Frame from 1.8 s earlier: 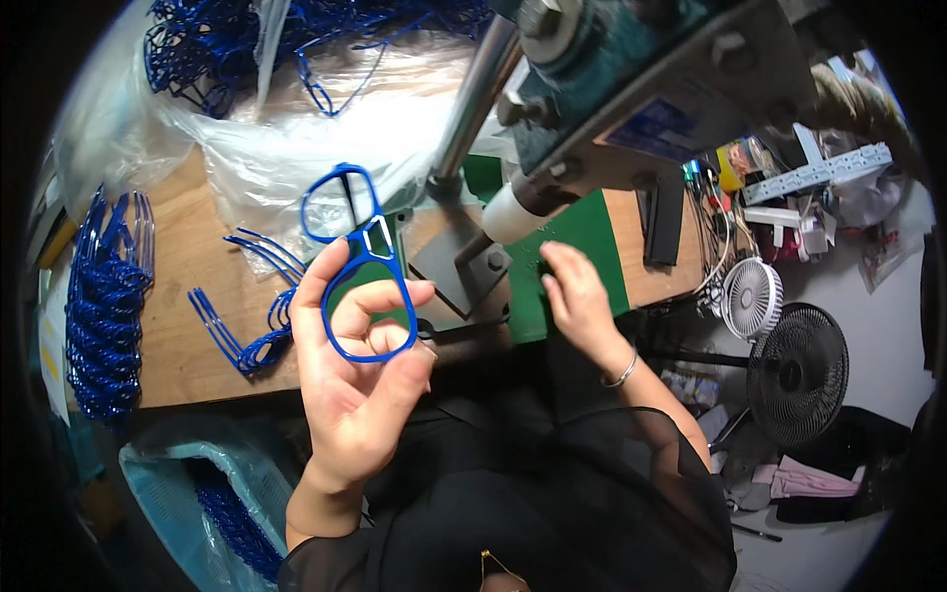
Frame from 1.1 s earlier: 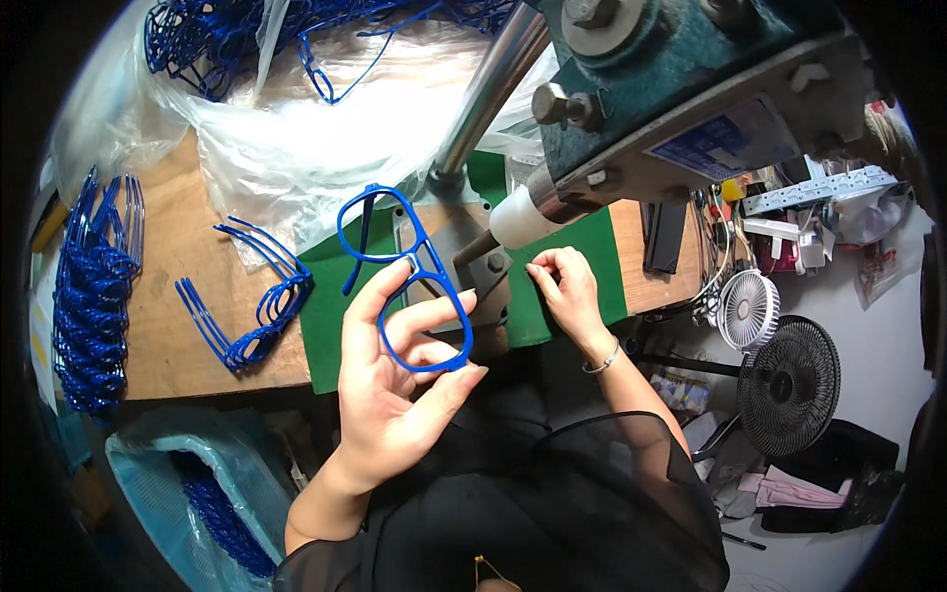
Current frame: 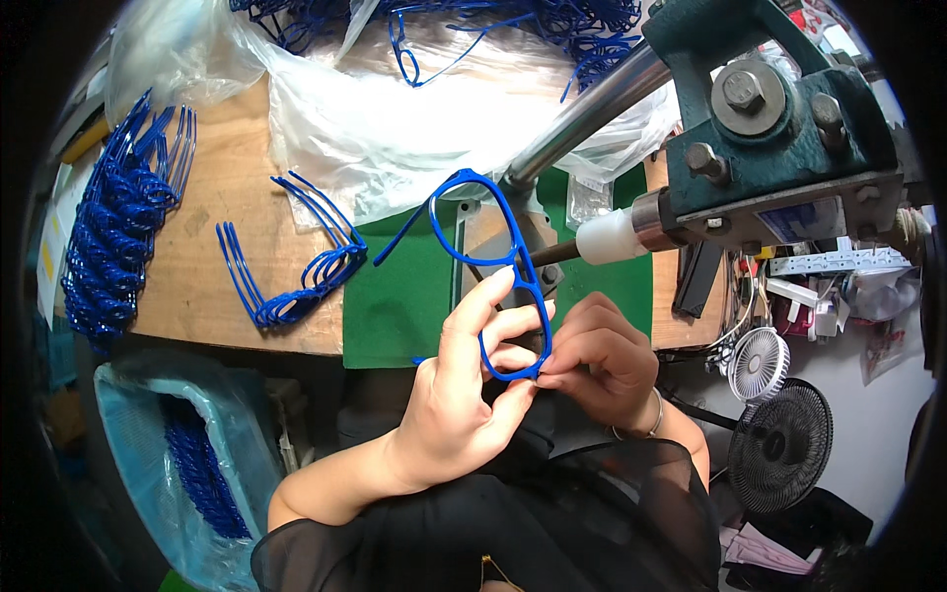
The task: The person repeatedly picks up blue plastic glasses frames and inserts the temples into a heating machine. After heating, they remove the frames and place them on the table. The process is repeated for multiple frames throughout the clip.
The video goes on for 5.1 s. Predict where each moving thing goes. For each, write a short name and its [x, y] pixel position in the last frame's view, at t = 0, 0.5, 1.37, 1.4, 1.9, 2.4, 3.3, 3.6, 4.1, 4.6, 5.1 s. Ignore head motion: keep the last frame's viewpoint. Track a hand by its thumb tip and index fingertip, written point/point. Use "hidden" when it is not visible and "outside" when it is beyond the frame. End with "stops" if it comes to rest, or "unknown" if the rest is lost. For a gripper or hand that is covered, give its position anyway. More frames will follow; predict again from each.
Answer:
blue plastic glasses frame: [506, 266] [496, 273] [535, 188] [547, 180] [581, 162] [576, 159] [502, 315] [516, 369] [521, 393] [525, 397] [562, 318]
cloth-wrapped press lever: [917, 244] [917, 244] [917, 244] [917, 244] [897, 319] hidden [915, 237] stops
left hand: [524, 384]/[497, 272] [523, 388]/[490, 276] [587, 317]/[539, 185] [595, 310]/[554, 180] [642, 257]/[597, 184] [609, 267]/[587, 170] [515, 341]/[498, 290] [543, 364]/[538, 333] [543, 412]/[546, 352] [547, 422]/[551, 362] [600, 318]/[579, 248]
right hand: [531, 380]/[547, 363] [529, 384]/[542, 370] [756, 319]/[747, 293] [813, 329]/[807, 294] unknown

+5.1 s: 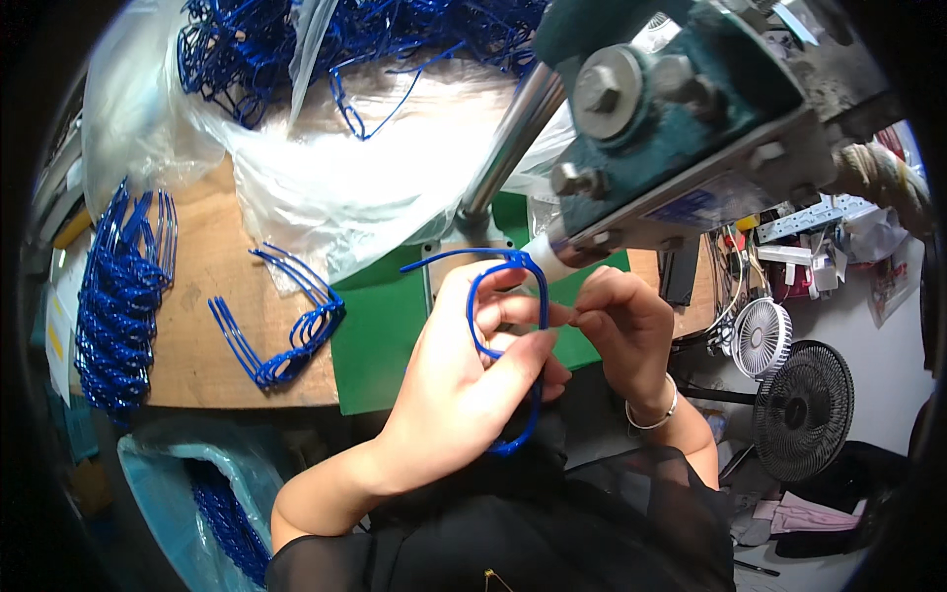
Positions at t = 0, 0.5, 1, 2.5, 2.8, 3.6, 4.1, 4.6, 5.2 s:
blue plastic glasses frame: [511, 348] [540, 329] [542, 326] hidden hidden hidden hidden hidden hidden
blue plastic glasses frame: [348, 104] [348, 104] [348, 104] [348, 104] [348, 104] [393, 269] [440, 310] [458, 308] [471, 307]
cloth-wrapped press lever: [885, 178] [886, 183] [820, 298] hidden [894, 261] stops
left hand: [544, 343]/[521, 277] [573, 300]/[537, 249] [572, 301]/[529, 241] [348, 245]/[340, 207] [348, 85]/[348, 79] [434, 355]/[386, 282] [493, 402]/[429, 302] [504, 401]/[447, 304] [506, 407]/[457, 309]

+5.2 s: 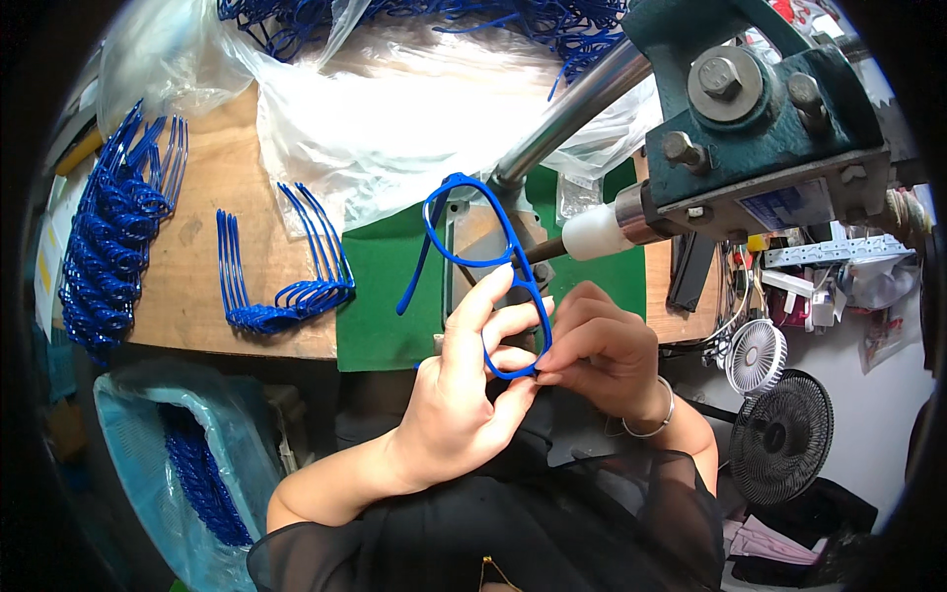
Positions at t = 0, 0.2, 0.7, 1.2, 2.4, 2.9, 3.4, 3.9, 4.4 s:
blue plastic glasses frame: [503, 269] [507, 269] [519, 269] [561, 168] [462, 240] [471, 296] [519, 384] [512, 407] [510, 407]
cloth-wrapped press lever: [897, 307] [897, 307] [897, 307] hidden [910, 220] [910, 220] [910, 220] [910, 220] hidden
left hand: [525, 380]/[497, 267] [524, 382]/[499, 268] [542, 386]/[506, 257] [616, 267]/[566, 158] [529, 356]/[452, 218] [502, 349]/[458, 261] [535, 385]/[538, 330] [533, 420]/[538, 360] [531, 429]/[536, 364]
right hand: [536, 380]/[545, 363] [536, 382]/[546, 365] [557, 374]/[568, 352] unknown

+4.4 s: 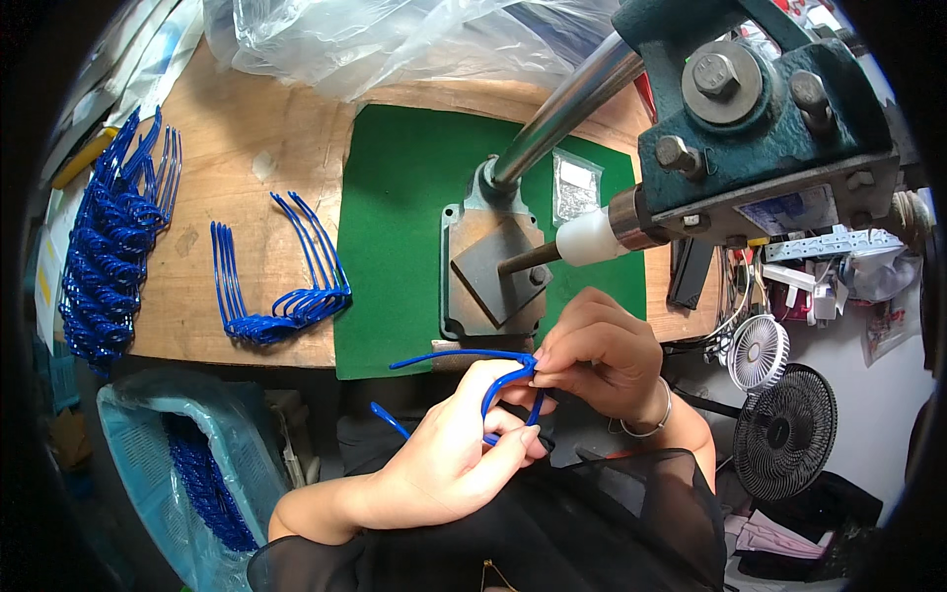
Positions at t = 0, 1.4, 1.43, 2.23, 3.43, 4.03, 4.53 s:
blue plastic glasses frame: [507, 414] [569, 304] [569, 308] [500, 332] hidden hidden hidden
large translucent plastic bag: [400, 41] [400, 41] [400, 41] [400, 41] [400, 41] [400, 41] [362, 53]
left hand: [529, 436]/[533, 371] [612, 276]/[581, 221] [611, 279]/[581, 221] [546, 305]/[525, 235] [324, 319]/[307, 296] [323, 292]/[302, 217] outside

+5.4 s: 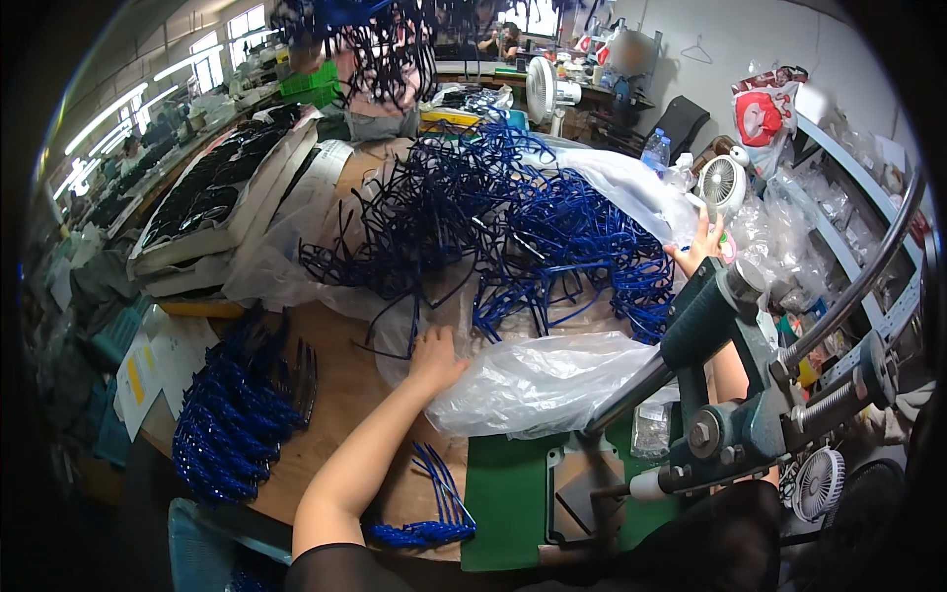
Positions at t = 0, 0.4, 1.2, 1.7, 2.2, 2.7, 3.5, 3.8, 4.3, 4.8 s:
blue plastic glasses frame: [397, 326] [397, 326] [397, 326] [397, 326] [397, 326] [397, 326] [397, 326] [397, 326] [412, 338] [417, 519]
small stack of blue glasses frames: [423, 530] [423, 530] [423, 530] [423, 530] [423, 530] [423, 530] [315, 502] [298, 495] stops
large stack of blue glasses frames: [237, 414] [237, 414] [213, 419] [211, 422] [210, 419] [214, 415] stops
left hand: [464, 363]/[446, 328] [380, 400]/[364, 368] [276, 393]/[264, 388] [294, 407]/[273, 388] [237, 455]/[204, 436] [219, 454]/[179, 458] [363, 507]/[338, 499] [391, 439]/[369, 418] [427, 321]/[440, 329] [384, 510]/[358, 485]
right hand: [671, 244]/[697, 201] [699, 338]/[722, 292] [694, 341]/[713, 304] [687, 346]/[703, 313] [690, 351]/[703, 321] [699, 359]/[710, 334] [709, 429]/[713, 409] [692, 463]/[692, 451] [665, 521]/[664, 501] [640, 506]/[651, 480]

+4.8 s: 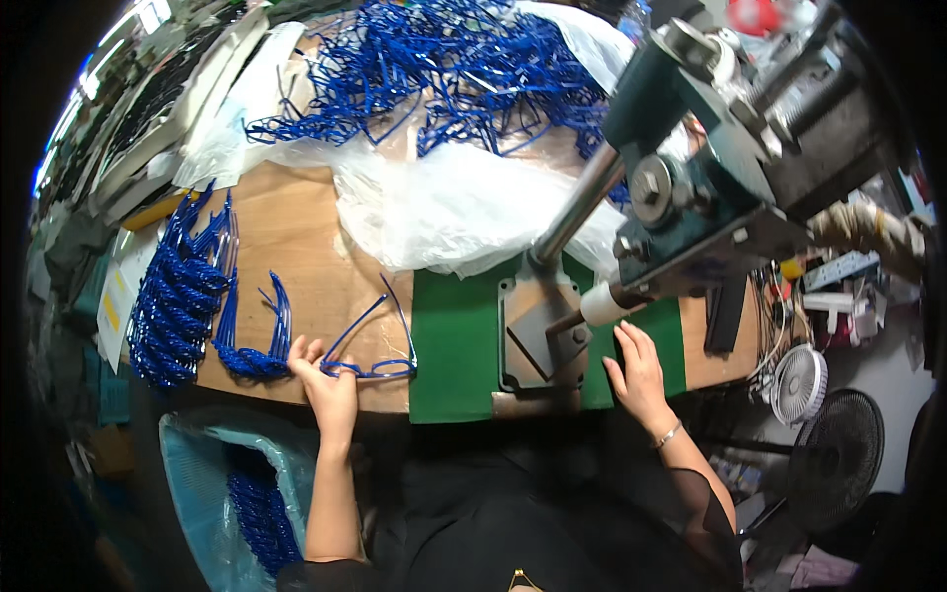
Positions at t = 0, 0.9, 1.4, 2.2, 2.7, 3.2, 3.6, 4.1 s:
blue plastic glasses frame: [367, 367] [369, 370] [370, 371] [370, 371] [395, 342] [478, 317] [438, 325] [466, 338]
tangled pile of blue glasses frames: [444, 77] [441, 77] [483, 76] [480, 117] stops
left hand: [335, 362]/[306, 336] [414, 58]/[390, 58] [523, 53]/[509, 62] [360, 310]/[365, 266] [365, 349]/[379, 368] [492, 388]/[466, 350] [489, 380]/[439, 325] [522, 399]/[450, 329]
right hand: [610, 360]/[621, 329] [622, 372]/[625, 351] [619, 361]/[624, 351] [618, 363]/[619, 355] [616, 343]/[621, 325] [600, 305]/[615, 281] [615, 328]/[621, 304] [641, 342]/[647, 315]

